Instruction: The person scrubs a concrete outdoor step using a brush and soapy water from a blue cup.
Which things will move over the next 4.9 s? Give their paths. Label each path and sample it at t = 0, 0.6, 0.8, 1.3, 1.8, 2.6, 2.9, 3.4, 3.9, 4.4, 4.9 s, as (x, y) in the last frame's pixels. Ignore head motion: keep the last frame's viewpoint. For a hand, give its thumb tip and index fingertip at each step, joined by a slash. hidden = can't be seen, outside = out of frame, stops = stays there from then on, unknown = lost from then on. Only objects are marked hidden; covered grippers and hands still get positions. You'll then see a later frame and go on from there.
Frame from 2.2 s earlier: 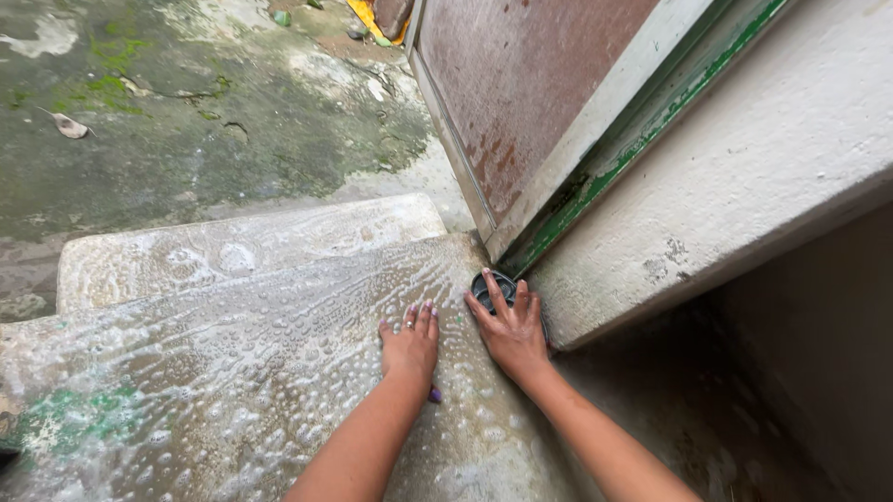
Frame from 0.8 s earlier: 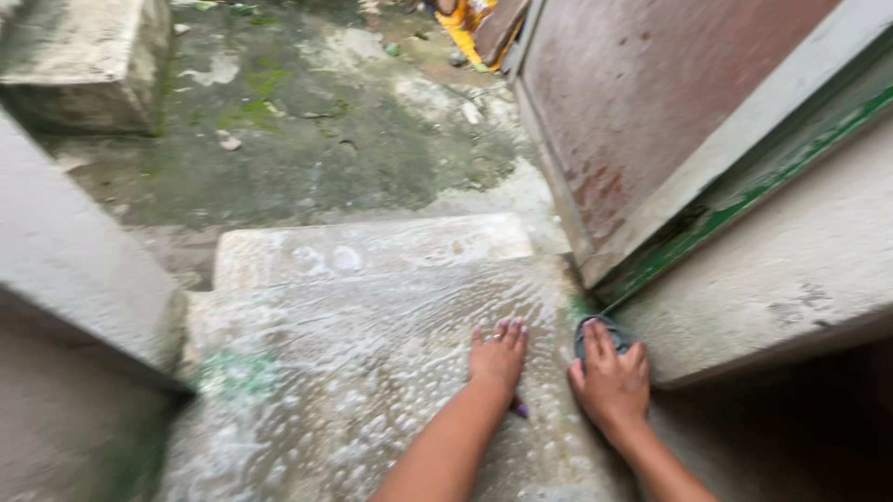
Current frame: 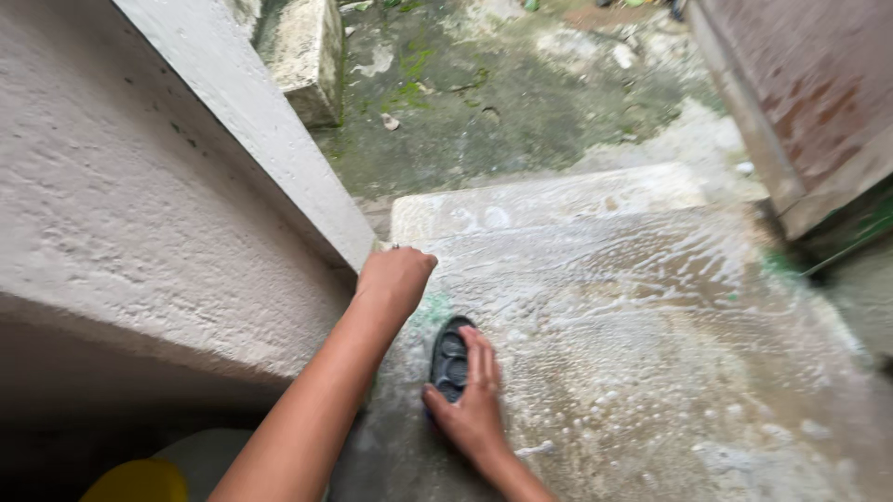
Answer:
oval scrub brush with multicolored bristles: (451, 365) (384, 347) (365, 428) (471, 377) (483, 375) (483, 375) (483, 375) (483, 375) (475, 373) (454, 362) (414, 374)
blue plastic cup with handle: hidden hidden hidden outside outside (564, 290) (562, 292) (577, 294) stops
left hand: (411, 277)/(418, 279) (374, 283)/(372, 294) (367, 289)/(367, 301) (373, 289)/(369, 300) (378, 298)/(371, 300) (398, 322)/(397, 327) (391, 343)/(389, 350) (367, 376)/(361, 369) (362, 386)/(376, 344) (348, 426)/(364, 373) (365, 471)/(373, 419)
right hand: (428, 391)/(467, 329) (363, 392)/(390, 344) (352, 448)/(378, 385) (493, 354)/(514, 317) (418, 482)/(403, 463) (604, 257)/(603, 247) (573, 273)/(578, 266) (513, 289)/(527, 294) (501, 411)/(450, 345) (466, 335)/(477, 306) (402, 421)/(423, 338)

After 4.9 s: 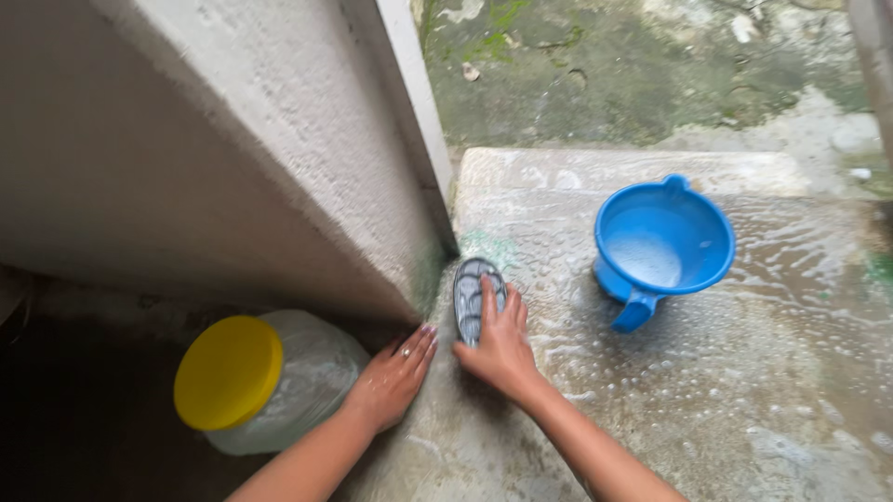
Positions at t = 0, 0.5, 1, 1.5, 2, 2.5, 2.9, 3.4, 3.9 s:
oval scrub brush with multicolored bristles: (479, 303) (471, 284) (440, 291) (431, 319) (431, 349) (446, 299) (467, 297) (442, 331) (446, 335)
left hand: (416, 382)/(429, 339) (404, 294)/(412, 255) (397, 272)/(400, 227) (406, 268)/(424, 232) (408, 254)/(438, 214) (400, 280)/(455, 220) (400, 273)/(462, 216) (378, 295)/(400, 219) (379, 308)/(409, 223)
right hand: (458, 344)/(490, 273) (445, 312)/(489, 265) (426, 323)/(462, 290) (411, 360)/(452, 304) (404, 377)/(449, 324) (426, 317)/(466, 273) (442, 338)/(474, 271) (412, 363)/(469, 315) (414, 367)/(465, 305)

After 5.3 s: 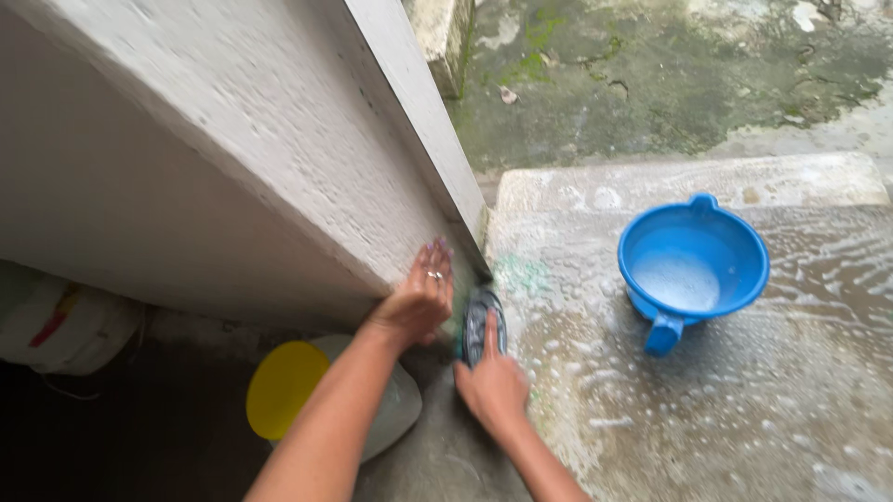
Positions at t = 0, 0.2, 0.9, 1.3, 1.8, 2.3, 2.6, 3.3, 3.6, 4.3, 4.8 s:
oval scrub brush with multicolored bristles: (483, 332) (478, 352) (474, 329) (462, 349) (474, 346) (458, 360) (469, 314) (482, 351) (497, 315) (486, 357) (504, 339)
left hand: (421, 319)/(441, 252) (418, 331)/(441, 259) (450, 300)/(500, 252) (463, 283)/(506, 256) (460, 302)/(506, 265) (462, 283)/(507, 255) (466, 289)/(508, 258) (464, 289)/(507, 260) (458, 296)/(504, 261) (461, 292)/(498, 255) (459, 292)/(489, 257)
right hand: (458, 364)/(498, 305) (455, 387)/(497, 333) (457, 346)/(498, 303) (445, 382)/(495, 328) (456, 381)/(501, 332) (440, 390)/(486, 338) (453, 341)/(495, 291) (462, 391)/(506, 332) (507, 351)/(512, 296) (501, 384)/(498, 333) (549, 340)/(496, 314)

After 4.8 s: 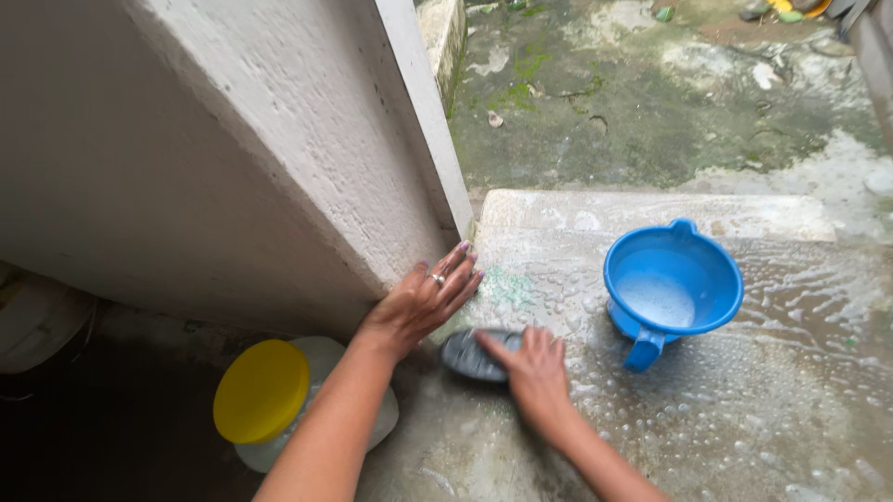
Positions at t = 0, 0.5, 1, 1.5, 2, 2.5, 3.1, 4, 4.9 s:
oval scrub brush with multicolored bristles: (484, 354) (501, 344) (528, 365) (685, 400) (760, 351) (841, 299) (714, 237) (795, 407) outside
blue plastic cup with handle: (673, 287) (673, 287) (673, 287) (653, 219) (512, 318) (490, 426) hidden hidden (469, 422)
left hand: (445, 303)/(478, 269) (440, 307)/(478, 270) (647, 279)/(561, 247) (599, 227)/(580, 213) (460, 315)/(464, 290) (445, 396)/(450, 368) (573, 347)/(564, 285) (741, 331)/(768, 308) (660, 392)/(735, 338)
right hand: (529, 358)/(478, 328) (516, 369)/(510, 329) (526, 381)/(538, 349) (716, 449)/(721, 410) (542, 362)/(541, 342) (788, 326)/(874, 289) (704, 275)/(744, 222) (791, 468)/(864, 411) (888, 483)/outside

